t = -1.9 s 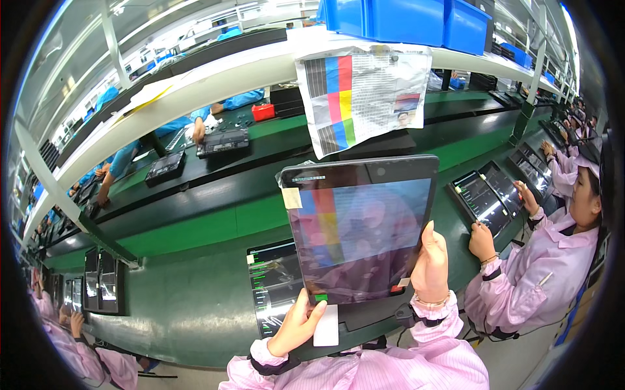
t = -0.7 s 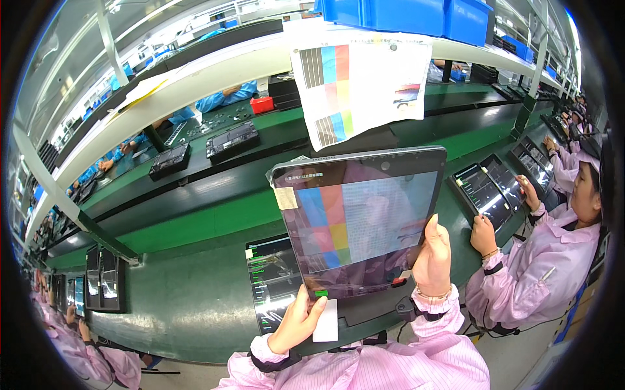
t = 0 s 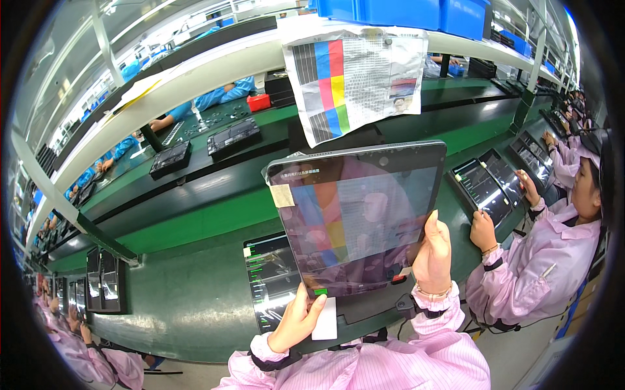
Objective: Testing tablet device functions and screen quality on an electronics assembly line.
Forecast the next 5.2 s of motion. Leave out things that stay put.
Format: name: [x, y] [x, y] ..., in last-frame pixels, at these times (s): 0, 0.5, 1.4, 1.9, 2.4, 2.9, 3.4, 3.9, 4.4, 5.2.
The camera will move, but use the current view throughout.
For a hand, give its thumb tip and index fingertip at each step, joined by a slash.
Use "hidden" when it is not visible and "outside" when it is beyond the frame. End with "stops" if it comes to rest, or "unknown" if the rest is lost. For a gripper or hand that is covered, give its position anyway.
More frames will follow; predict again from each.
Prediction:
black tablet with yellow stickers: [357, 222] [360, 222] [358, 216] [355, 213] [353, 215] [357, 219] [341, 250] [326, 262] [336, 266] [366, 257]
white foam strip: [326, 320] [326, 320] [326, 320] [326, 320] [326, 320] [326, 320] [326, 320] [326, 320] [326, 320] [316, 259]
left hand: [324, 302]/[316, 278] [327, 302]/[317, 276] [331, 303]/[317, 273] [332, 302]/[319, 275] [325, 301]/[312, 274] [329, 305]/[312, 276] [320, 288]/[306, 260] [295, 264]/[295, 248] [302, 278]/[304, 254] [339, 325]/[335, 309]
right hand: [434, 220]/[415, 221] [440, 216]/[418, 230] [436, 212]/[409, 220] [433, 213]/[408, 208] [432, 216]/[405, 211] [430, 214]/[407, 217] [405, 233]/[393, 246] [392, 242]/[383, 258] [404, 246]/[386, 243] [400, 230]/[388, 233]

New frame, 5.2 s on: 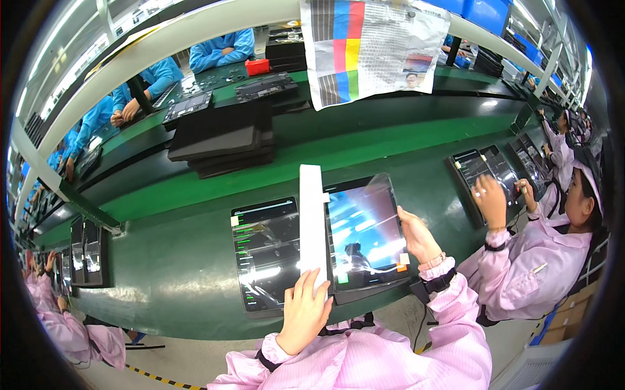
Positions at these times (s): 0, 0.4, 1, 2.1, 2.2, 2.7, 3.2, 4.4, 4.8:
white foam strip: [312, 232] [313, 235] [394, 227] [396, 226] [397, 226] [396, 226] [396, 227] [393, 228] [408, 224]
left hand: [332, 305]/[330, 287] [328, 297]/[325, 276] [365, 316]/[369, 294] [331, 307]/[334, 300] [332, 308]/[337, 301] [326, 299]/[330, 294] [325, 298]/[326, 293] [320, 294]/[321, 286] [325, 295]/[326, 289]
right hand: [400, 208]/[388, 211] [417, 214]/[409, 211] [405, 258]/[413, 230] [409, 253]/[412, 231] [409, 253]/[412, 231] unknown

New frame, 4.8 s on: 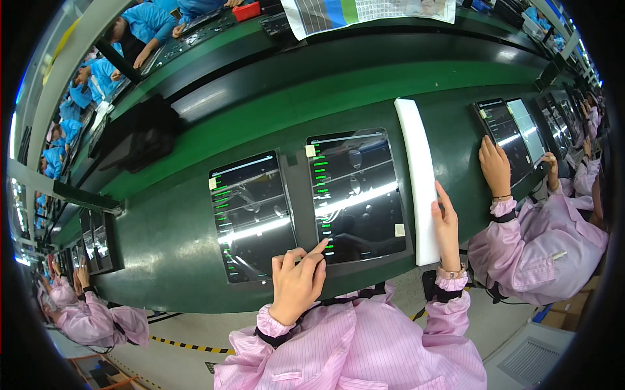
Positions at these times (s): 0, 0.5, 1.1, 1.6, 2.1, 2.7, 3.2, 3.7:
left hand: [320, 265]/[319, 260] [323, 261]/[319, 253] [320, 276]/[316, 270] [317, 280]/[315, 272] [309, 283]/[314, 274] [313, 253]/[309, 243] [313, 236]/[310, 220] [308, 237]/[306, 218]
right hand: [435, 206]/[437, 188] [431, 211]/[433, 190] [413, 227]/[407, 210] [415, 228]/[405, 210] [414, 226]/[401, 210] [395, 166]/[390, 144] [393, 165]/[388, 148] [386, 167]/[384, 146]

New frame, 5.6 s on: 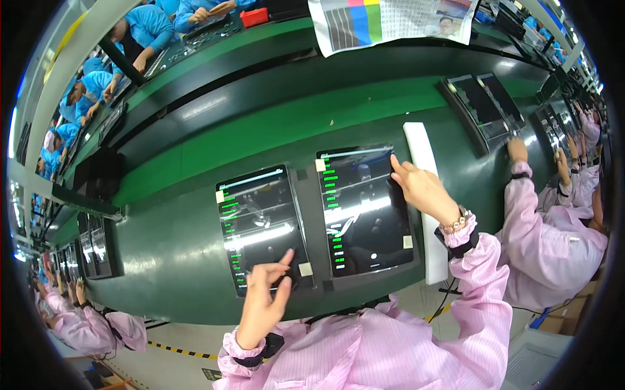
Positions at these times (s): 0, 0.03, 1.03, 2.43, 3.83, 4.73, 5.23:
black tablet with yellow stickers: [365, 212] [365, 212] [348, 195] [331, 185] [244, 99] [181, 98] [181, 98]
black tablet with yellow stickers: [263, 230] [263, 230] [248, 223] [233, 212] [173, 130] [109, 138] [109, 138]
black foam tray: [312, 223] [312, 223] [301, 209] [278, 201] [207, 117] [130, 122] [130, 122]
white foam strip: [430, 203] [430, 203] [430, 203] [424, 199] [407, 215] [299, 207] [293, 211]
left hand: [291, 286]/[286, 275] [283, 286]/[277, 275] [257, 293]/[215, 266] [259, 294]/[242, 282] [238, 155]/[225, 166] [308, 227]/[284, 193] [298, 219]/[295, 197]
right hand: [396, 182]/[395, 164] [397, 180]/[396, 162] [394, 260]/[399, 209] [420, 235]/[437, 195] [405, 257]/[417, 220] [362, 192]/[364, 172] [437, 120]/[445, 114]

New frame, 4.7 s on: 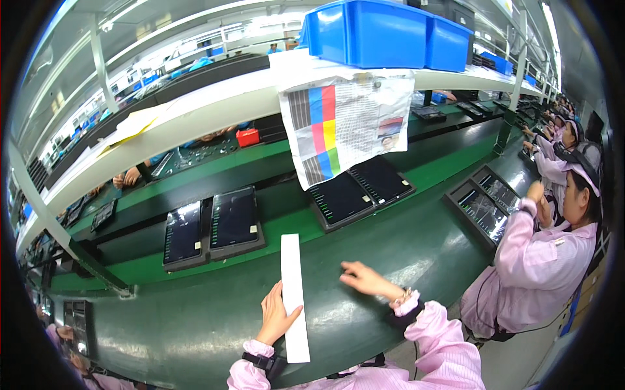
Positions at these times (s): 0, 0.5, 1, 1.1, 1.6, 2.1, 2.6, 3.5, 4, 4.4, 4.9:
white foam strip: [293, 297] [288, 300] [237, 336] stops
black tablet with yellow stickers: [340, 199] [340, 199] [340, 199] [340, 199] [310, 203] [312, 271] [280, 319] stops
black tablet with yellow stickers: [381, 180] [381, 180] [381, 180] [381, 180] [362, 187] [373, 255] [345, 300] [351, 296] stops
black foam tray: [361, 192] [361, 192] [361, 192] [361, 192] [338, 197] [343, 265] [313, 312] stops
left hand: [302, 312]/[281, 287] [293, 305]/[290, 289] [319, 246]/[297, 241] [315, 244]/[293, 239] [302, 251]/[284, 241] [310, 335]/[287, 321] [262, 376]/[248, 362] [253, 334]/[247, 310] [253, 338]/[241, 313] [247, 355]/[233, 330] [259, 362]/[245, 340]
right hand: [342, 281]/[343, 267] [400, 214]/[407, 206] [401, 197]/[404, 196] [398, 195]/[402, 196] [405, 193]/[406, 201] [434, 262]/[431, 272] [416, 297]/[418, 306] [362, 309]/[371, 314] [354, 303]/[342, 284] [350, 300]/[335, 275] [339, 351]/[329, 327]

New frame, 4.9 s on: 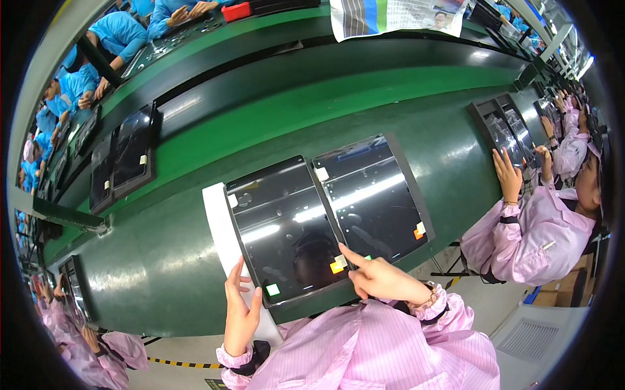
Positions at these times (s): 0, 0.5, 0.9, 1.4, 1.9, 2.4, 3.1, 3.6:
black tablet with yellow stickers: [285, 230] [273, 236] [268, 232] [293, 150] [372, 154] [353, 206] [370, 166] [364, 92]
left hand: [258, 294]/[238, 266] [228, 280]/[223, 262] [231, 270]/[240, 262] [258, 268]/[249, 236] [293, 262]/[314, 234] [278, 256]/[296, 234] unknown
right hand: [356, 277]/[343, 244] [335, 295]/[323, 264] [341, 284]/[336, 247] [423, 204]/[428, 106] [471, 185]/[454, 139] [454, 197]/[438, 194] [443, 165]/[424, 122] [483, 96]/[427, 85]

